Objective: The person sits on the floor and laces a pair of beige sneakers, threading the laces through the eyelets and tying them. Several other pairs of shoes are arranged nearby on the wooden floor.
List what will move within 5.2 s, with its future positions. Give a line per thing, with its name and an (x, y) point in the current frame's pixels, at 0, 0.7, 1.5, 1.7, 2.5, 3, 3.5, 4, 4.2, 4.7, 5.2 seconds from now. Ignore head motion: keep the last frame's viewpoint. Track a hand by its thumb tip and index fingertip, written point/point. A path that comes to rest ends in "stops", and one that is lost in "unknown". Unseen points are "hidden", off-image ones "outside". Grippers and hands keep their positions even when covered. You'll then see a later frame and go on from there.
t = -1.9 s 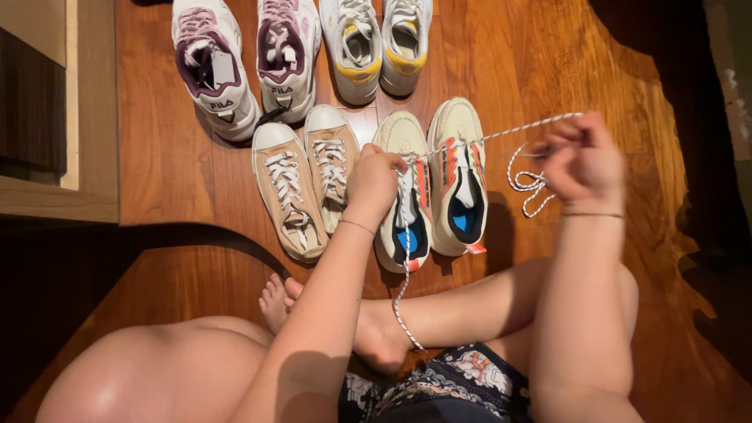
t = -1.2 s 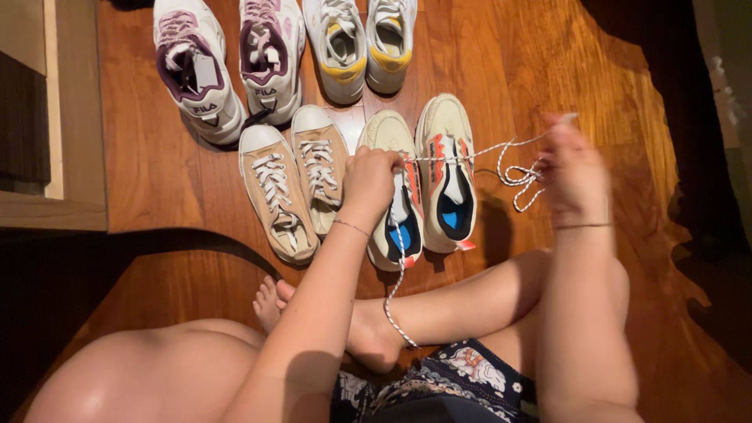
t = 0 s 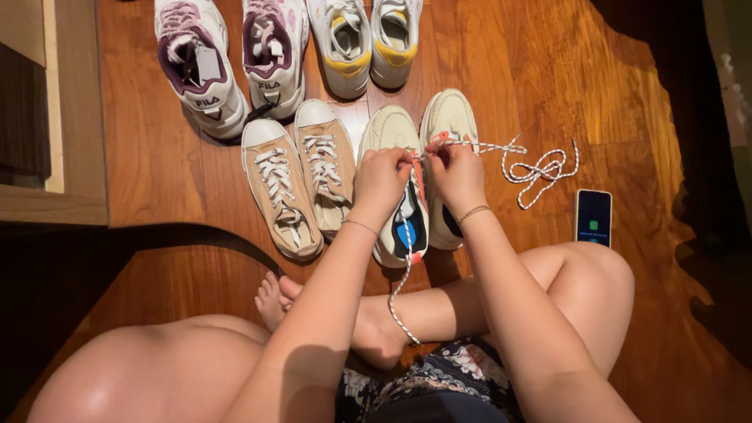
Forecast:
white speckled shoelace: (419, 157) (417, 159) (411, 160) (412, 160) (409, 156) (405, 155) (417, 161) (414, 160) (408, 160) (407, 159) (406, 196)
left hand: (407, 169)/(409, 162) (411, 169)/(409, 165) (402, 167)/(399, 167) (403, 163)/(400, 166) (388, 110)/(398, 108) (308, 74)/(316, 77) (410, 172)/(411, 163) (404, 165)/(404, 170) (397, 156)/(396, 160) (397, 145)/(396, 153) (418, 184)/(421, 189)
right hand: (431, 155)/(431, 151) (418, 163)/(428, 156) (413, 171)/(428, 148) (423, 168)/(436, 152) (420, 171)/(420, 154) (419, 172)/(424, 160) (421, 172)/(425, 154) (420, 172)/(425, 159) (421, 173)/(425, 163) (419, 170)/(424, 157) (413, 169)/(420, 154)

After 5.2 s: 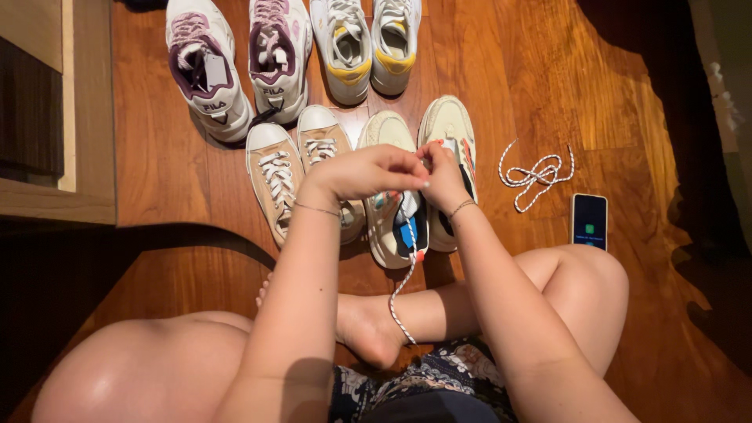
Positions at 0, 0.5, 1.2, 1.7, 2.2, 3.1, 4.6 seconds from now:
white speckled shoelace: (407, 197) (402, 175) (397, 172) (393, 173) (412, 157) (419, 161) (400, 160)
left hand: (417, 183)/(421, 189) (400, 171)/(387, 160) (379, 174)/(379, 166) (381, 174)/(378, 169) (383, 173)/(378, 163) (396, 160)/(393, 177) (247, 107)/(257, 114)
right hand: (414, 172)/(420, 157) (417, 175)/(409, 163) (416, 171)/(405, 165) (396, 175)/(403, 177) (484, 129)/(483, 156) (626, 166)/(615, 172) (513, 164)/(516, 157)

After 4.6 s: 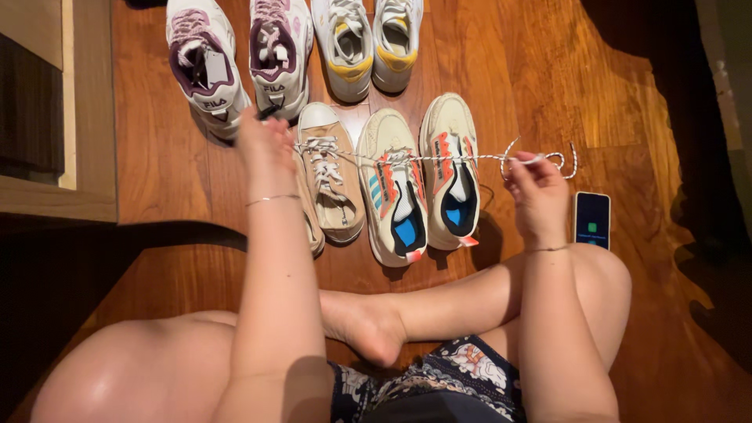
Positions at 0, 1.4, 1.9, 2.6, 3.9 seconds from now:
left hand: (249, 107)/(259, 113) (405, 174)/(404, 178) (408, 175)/(409, 178) (408, 176)/(404, 177) (386, 163)/(389, 164)
right hand: (516, 164)/(519, 156) (421, 171)/(435, 161) (421, 172)/(433, 164) (421, 168)/(422, 159) (430, 181)/(442, 163)

